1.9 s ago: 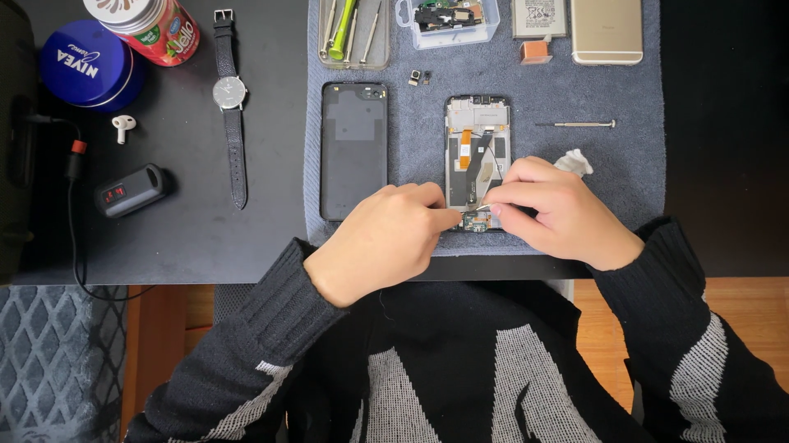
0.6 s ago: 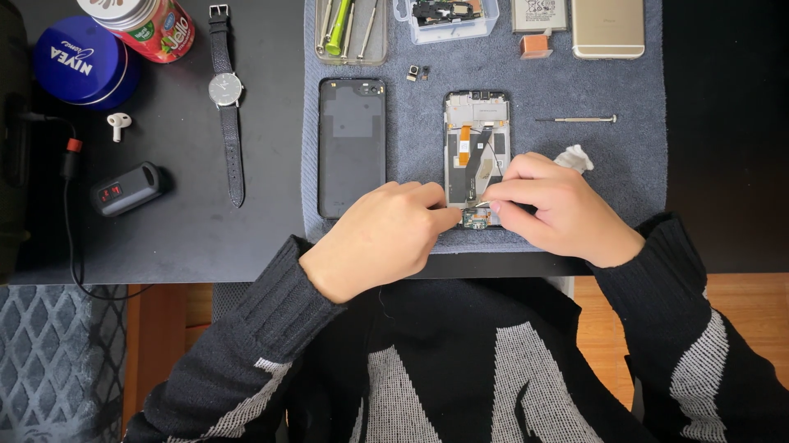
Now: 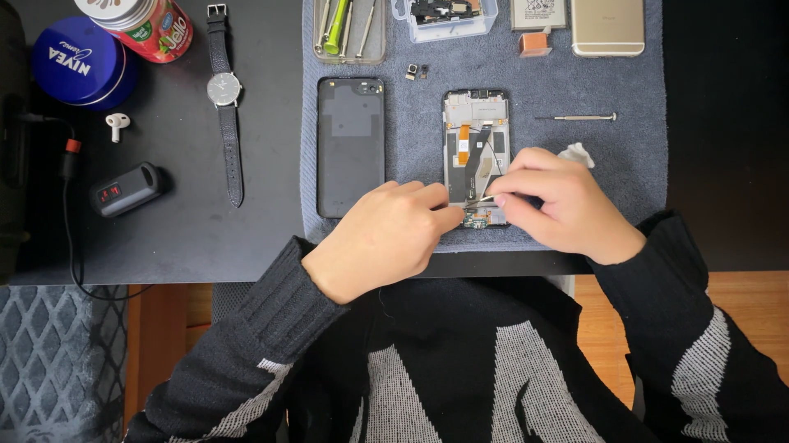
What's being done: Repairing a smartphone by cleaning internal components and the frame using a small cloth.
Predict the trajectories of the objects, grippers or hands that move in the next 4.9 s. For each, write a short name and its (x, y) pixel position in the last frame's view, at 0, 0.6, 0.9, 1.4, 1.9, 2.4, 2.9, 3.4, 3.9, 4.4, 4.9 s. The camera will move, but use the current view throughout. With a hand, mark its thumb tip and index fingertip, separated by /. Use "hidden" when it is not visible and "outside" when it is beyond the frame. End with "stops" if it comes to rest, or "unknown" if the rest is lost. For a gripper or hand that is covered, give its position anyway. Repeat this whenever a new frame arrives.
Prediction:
small silver screwdriver: (487, 198) (490, 196) (505, 189) (519, 164) (601, 114) (583, 121) (595, 127) stops
left hand: (434, 218)/(450, 224) (439, 214)/(454, 223) (434, 217)/(452, 224) (438, 219)/(450, 225) (455, 216)/(443, 222) (453, 220)/(448, 222) (453, 218)/(445, 223) (461, 228)/(453, 226) (453, 224)/(443, 228) stops
right hand: (502, 195)/(489, 200) (501, 191)/(491, 199) (513, 184)/(506, 193) (529, 162)/(522, 168) (596, 118)/(590, 116) (588, 126)/(580, 121) (495, 212)/(491, 215) (489, 214)/(494, 223) (491, 209)/(484, 218) (479, 207)/(478, 217) (475, 207)/(476, 210)

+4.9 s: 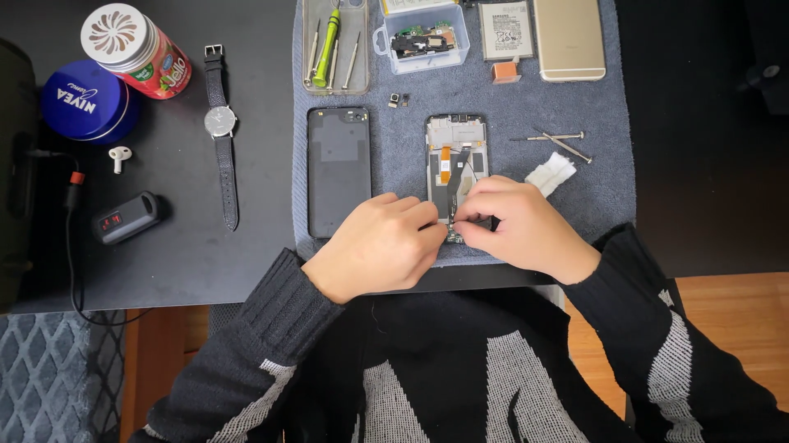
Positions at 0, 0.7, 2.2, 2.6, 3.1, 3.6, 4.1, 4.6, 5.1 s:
black plastic phone component: (417, 44) (417, 44) (417, 44) (417, 44) (417, 44) (417, 44) (409, 45) (411, 42) (464, 29)
left hand: (437, 240)/(429, 244) (438, 238)/(441, 238) (440, 246)/(429, 243) (449, 246)/(422, 243) (438, 243)/(429, 236) (436, 234)/(411, 233) (422, 228)/(399, 230) stops
right hand: (459, 222)/(460, 226) (462, 224)/(459, 218) (537, 170)/(531, 163) (498, 229)/(495, 230) (492, 230)/(513, 230) (514, 150)/(512, 157) (431, 45)/(432, 35) (435, 55)/(442, 47) (488, 56)/(503, 57)

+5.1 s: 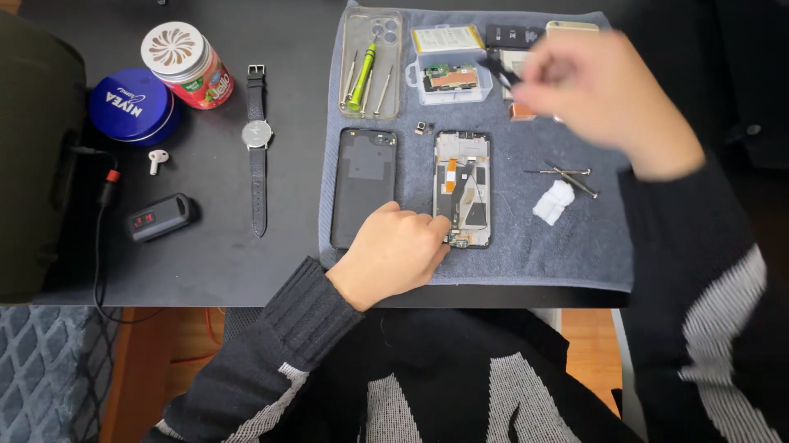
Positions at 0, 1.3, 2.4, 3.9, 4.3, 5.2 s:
small white cloth: (554, 202) (554, 215) (540, 244) (535, 229) stops
black plastic phone component: (499, 70) (546, 243) (530, 234) (528, 241) stops
left hand: (442, 245)/(423, 245) (518, 246)/(507, 240) (515, 237)/(497, 251) (515, 239)/(498, 244) stops
right hand: (515, 95)/(529, 96) (562, 212)/(551, 211) (542, 252)/(548, 255) (542, 238)/(539, 239) stops

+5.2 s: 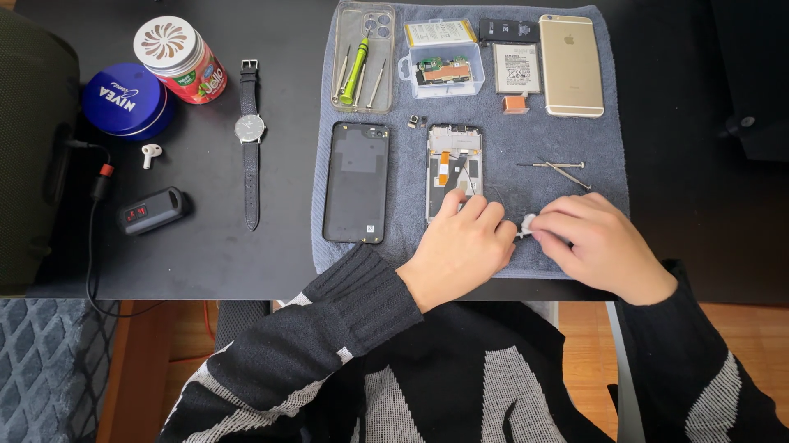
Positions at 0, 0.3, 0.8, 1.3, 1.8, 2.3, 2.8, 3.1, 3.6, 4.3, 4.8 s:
small white cloth: (529, 223) (526, 227) (526, 227) (527, 226) (550, 225) (543, 230) (542, 229) (542, 228) (535, 224) hidden hidden
right hand: (536, 232)/(533, 233) (536, 235)/(530, 236) (536, 235)/(533, 238) (536, 234)/(532, 237) (554, 226)/(546, 227) (546, 232)/(536, 233) (545, 232)/(536, 232) (547, 229)/(537, 229) (543, 228)/(536, 230) (518, 242)/(522, 249) (523, 238)/(523, 248)

